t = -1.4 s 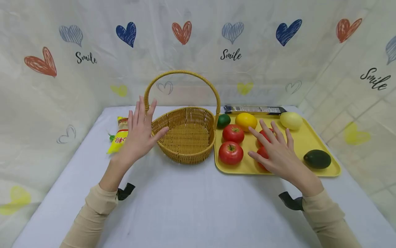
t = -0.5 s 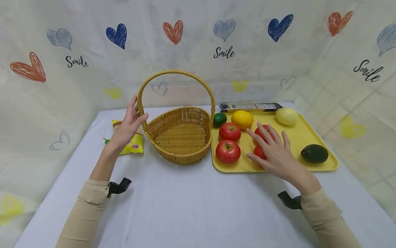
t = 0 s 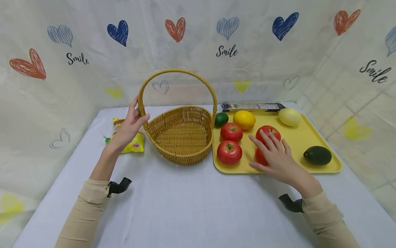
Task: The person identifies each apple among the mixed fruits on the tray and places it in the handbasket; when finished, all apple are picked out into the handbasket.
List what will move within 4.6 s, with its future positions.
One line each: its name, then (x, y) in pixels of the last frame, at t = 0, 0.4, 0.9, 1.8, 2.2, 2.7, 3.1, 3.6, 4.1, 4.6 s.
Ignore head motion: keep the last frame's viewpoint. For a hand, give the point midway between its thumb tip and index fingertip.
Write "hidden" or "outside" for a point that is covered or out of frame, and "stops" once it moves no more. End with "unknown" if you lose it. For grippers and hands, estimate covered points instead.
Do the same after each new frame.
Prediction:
red apple: (264, 156) (264, 156) (264, 159) (220, 170) (188, 152) (168, 135) (161, 134) (164, 136) stops
right hand: (255, 152) (258, 158) (261, 164) (220, 181) (188, 158) (166, 138) (159, 135) (162, 137) (162, 137) (174, 139)

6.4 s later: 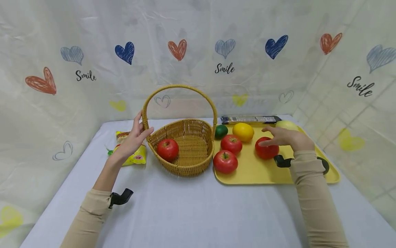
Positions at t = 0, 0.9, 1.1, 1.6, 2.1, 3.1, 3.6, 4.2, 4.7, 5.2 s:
red apple: (267, 148) (267, 148) (267, 149) (262, 144) (239, 131) (184, 140) (184, 141) (187, 137) stops
right hand: (267, 138) (263, 148) (263, 149) (259, 142) (236, 132) (184, 143) (182, 144) (184, 138) stops

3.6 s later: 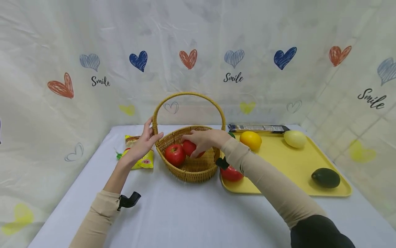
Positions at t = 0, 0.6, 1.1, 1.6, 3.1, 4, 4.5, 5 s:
right hand: (190, 150) (192, 144) (190, 146) (191, 146) (233, 152) (241, 153) (240, 155) (244, 158)

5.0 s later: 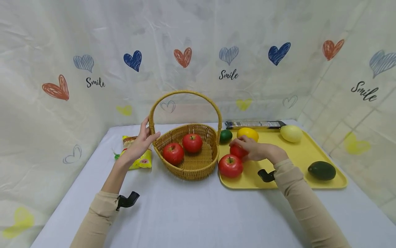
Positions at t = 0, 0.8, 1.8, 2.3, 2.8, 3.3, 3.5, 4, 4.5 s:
red apple: (239, 149) (244, 153) (235, 146) (217, 154) (196, 157) (192, 158) (191, 159) (191, 162) (191, 162)
right hand: (241, 154) (246, 156) (238, 148) (219, 157) (197, 159) (192, 159) (190, 160) (192, 159) (197, 159)

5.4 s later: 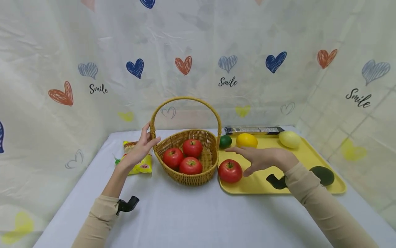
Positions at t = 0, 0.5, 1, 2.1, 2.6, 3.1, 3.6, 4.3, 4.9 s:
red apple: (230, 172) (230, 172) (230, 171) (226, 171) (201, 150) (186, 139) (181, 132) (183, 142) (183, 144)
right hand: (239, 163) (235, 169) (232, 173) (228, 175) (202, 153) (188, 141) (184, 134) (186, 142) (187, 143)

